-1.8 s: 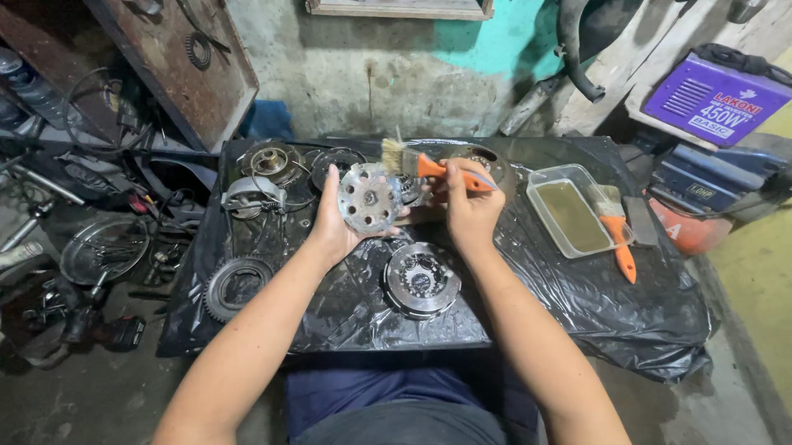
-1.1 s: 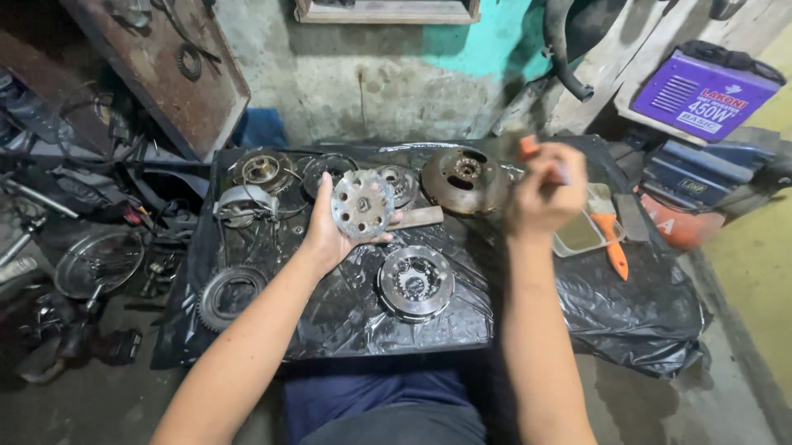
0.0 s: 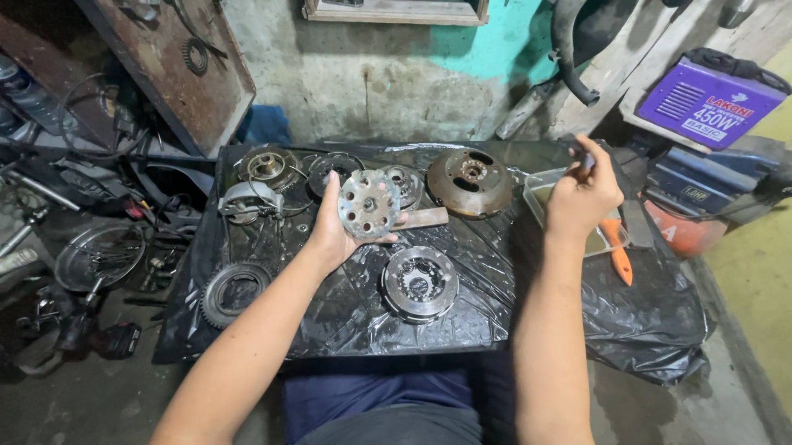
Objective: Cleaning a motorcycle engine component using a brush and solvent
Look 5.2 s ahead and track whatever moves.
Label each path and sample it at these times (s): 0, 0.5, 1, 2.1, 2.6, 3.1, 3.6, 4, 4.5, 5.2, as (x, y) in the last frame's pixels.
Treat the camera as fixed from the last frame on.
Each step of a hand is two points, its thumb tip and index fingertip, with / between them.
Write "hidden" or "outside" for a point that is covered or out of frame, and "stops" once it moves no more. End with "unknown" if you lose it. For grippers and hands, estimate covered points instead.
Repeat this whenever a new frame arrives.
orange-handled paintbrush: (582, 167) (511, 177) (398, 210) (404, 197) (403, 200) (401, 200) (403, 199) (404, 218) (402, 221) (402, 200)
left hand: (335, 168)/(382, 181) (334, 167)/(384, 181) (331, 171)/(380, 180) (333, 170)/(383, 184) (340, 175)/(386, 186) (334, 173)/(384, 182) (330, 171)/(382, 183) (315, 172)/(372, 175) (304, 177)/(357, 166) (315, 174)/(371, 171)
right hand: (585, 167)/(579, 139) (495, 156)/(494, 130) (389, 221)/(390, 198) (405, 197)/(405, 192) (406, 197)/(403, 198) (400, 198)/(399, 199) (407, 195)/(403, 195) (407, 204)/(405, 212) (404, 209)/(402, 216) (403, 197)/(400, 197)

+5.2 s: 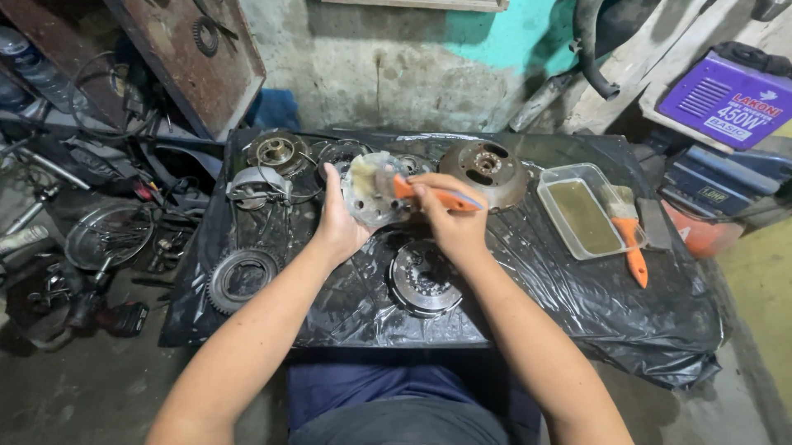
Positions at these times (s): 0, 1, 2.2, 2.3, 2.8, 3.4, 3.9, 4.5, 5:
round perforated metal clutch plate: (376, 192) (376, 192) (373, 188) (372, 187) (363, 182) (364, 184) (361, 181) (371, 191) (371, 188)
orange-handled paintbrush: (413, 189) (423, 185) (438, 177) (437, 179) (435, 182) (430, 192) (439, 182) (424, 179) (431, 174)
left hand: (325, 160)/(382, 158) (327, 158)/(384, 157) (325, 156)/(386, 154) (319, 159)/(380, 152) (314, 159)/(370, 152) (325, 157)/(363, 150) (319, 157)/(359, 149) (333, 157)/(365, 153) (336, 156)/(372, 151)
right hand: (415, 186)/(412, 186) (430, 179)/(425, 183) (450, 173)/(436, 177) (448, 178)/(435, 180) (448, 176)/(436, 180) (444, 181)/(431, 187) (453, 174)/(440, 179) (435, 184)/(423, 178) (438, 181)/(426, 173)

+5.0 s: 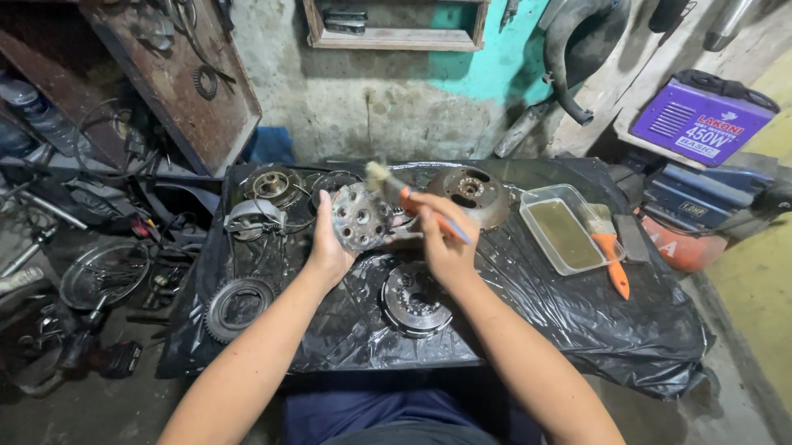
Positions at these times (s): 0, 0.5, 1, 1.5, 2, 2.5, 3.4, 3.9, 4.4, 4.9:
round perforated metal clutch plate: (361, 216) (360, 216) (360, 217) (361, 214) (360, 216) (360, 214) (347, 209) (349, 207) (354, 217) (346, 223)
orange-handled paintbrush: (415, 200) (408, 208) (399, 211) (411, 200) (402, 209) (398, 207) (394, 233) (394, 227) (427, 196) (403, 205)
left hand: (327, 187)/(361, 182) (322, 190)/(357, 183) (323, 191)/(356, 182) (323, 186)/(361, 180) (325, 191)/(357, 183) (322, 187)/(351, 180) (325, 189)/(357, 185) (317, 187)/(342, 180) (331, 188)/(335, 187) (311, 193)/(366, 205)
right hand: (422, 206)/(410, 200) (417, 210)/(404, 206) (406, 214)/(394, 209) (416, 202)/(404, 197) (408, 209)/(401, 207) (403, 210)/(395, 206) (397, 223)/(391, 227) (402, 219)/(393, 223) (459, 184)/(432, 189) (421, 199)/(405, 197)

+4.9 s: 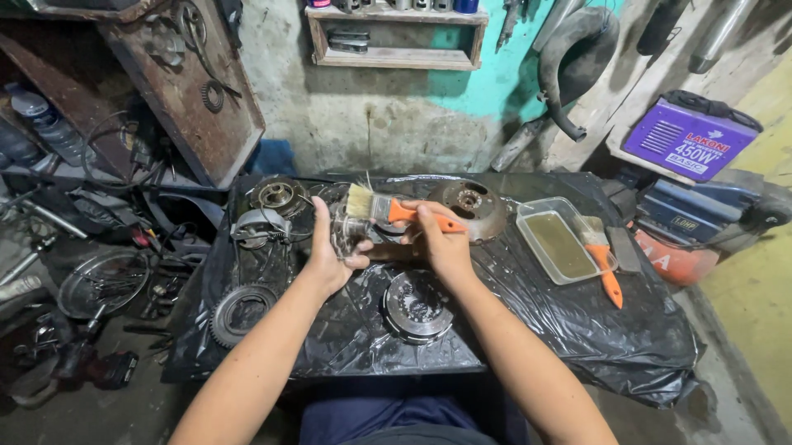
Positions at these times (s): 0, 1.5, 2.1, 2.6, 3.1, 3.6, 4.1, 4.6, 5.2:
round perforated metal clutch plate: (348, 230) (355, 223) (356, 226) (356, 224) (355, 224) (364, 228) (364, 232) (363, 230) (345, 222)
orange-handled paintbrush: (403, 213) (396, 243) (416, 223) (422, 217) (421, 213) (399, 225) (400, 219) (418, 215) (412, 229)
left hand: (315, 201)/(367, 212) (312, 199)/(374, 194) (314, 197)/(376, 192) (312, 195)/(375, 194) (311, 193)/(375, 194) (323, 198)/(380, 198) (328, 199)/(383, 201) (325, 198)/(386, 201) (292, 200)/(359, 185)
right hand: (420, 206)/(405, 205) (398, 223)/(392, 243) (435, 205)/(418, 216) (432, 206)/(420, 213) (435, 206)/(422, 210) (405, 225)/(397, 223) (404, 221)/(398, 218) (424, 208)/(417, 212) (417, 214)/(411, 227)

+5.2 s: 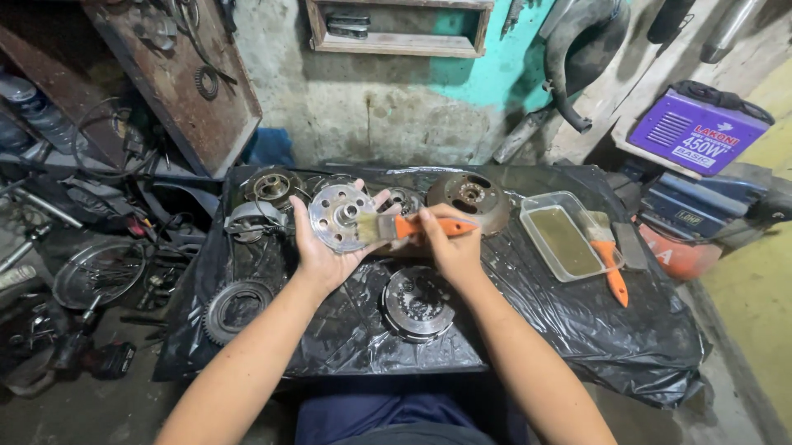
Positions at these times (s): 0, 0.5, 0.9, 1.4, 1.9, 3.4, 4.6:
round perforated metal clutch plate: (343, 218) (368, 233) (364, 230) (356, 223) (362, 230) (367, 234) (340, 218)
orange-handled paintbrush: (412, 226) (420, 211) (432, 205) (393, 248) (414, 212) (408, 222) (399, 235)
left hand: (288, 195)/(358, 179) (337, 197)/(384, 202) (335, 195)/(380, 198) (317, 196)/(365, 186) (325, 196)/(376, 193) (330, 195)/(382, 199) (289, 197)/(342, 179)
right hand: (418, 211)/(411, 224) (429, 206)/(419, 209) (443, 199)/(433, 202) (399, 234)/(395, 248) (420, 211)/(413, 214) (413, 224)/(407, 223) (406, 230)/(397, 233)

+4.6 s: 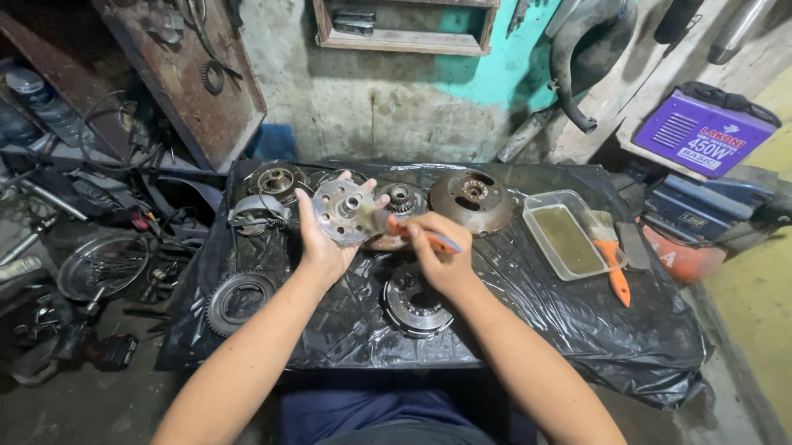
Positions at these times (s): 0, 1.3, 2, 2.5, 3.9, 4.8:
round perforated metal clutch plate: (344, 211) (370, 228) (373, 227) (349, 212) (380, 231) (364, 210)
orange-handled paintbrush: (403, 229) (422, 208) (421, 209) (400, 243) (419, 202) (508, 226)
left hand: (295, 189)/(347, 173) (336, 190)/(389, 196) (340, 190)/(388, 191) (310, 184)/(355, 175) (363, 196)/(365, 182) (365, 202)/(344, 174)
right hand: (410, 224)/(401, 227) (433, 201)/(422, 204) (426, 205)/(419, 210) (402, 232)/(396, 240) (449, 186)/(411, 187) (523, 191)/(564, 168)

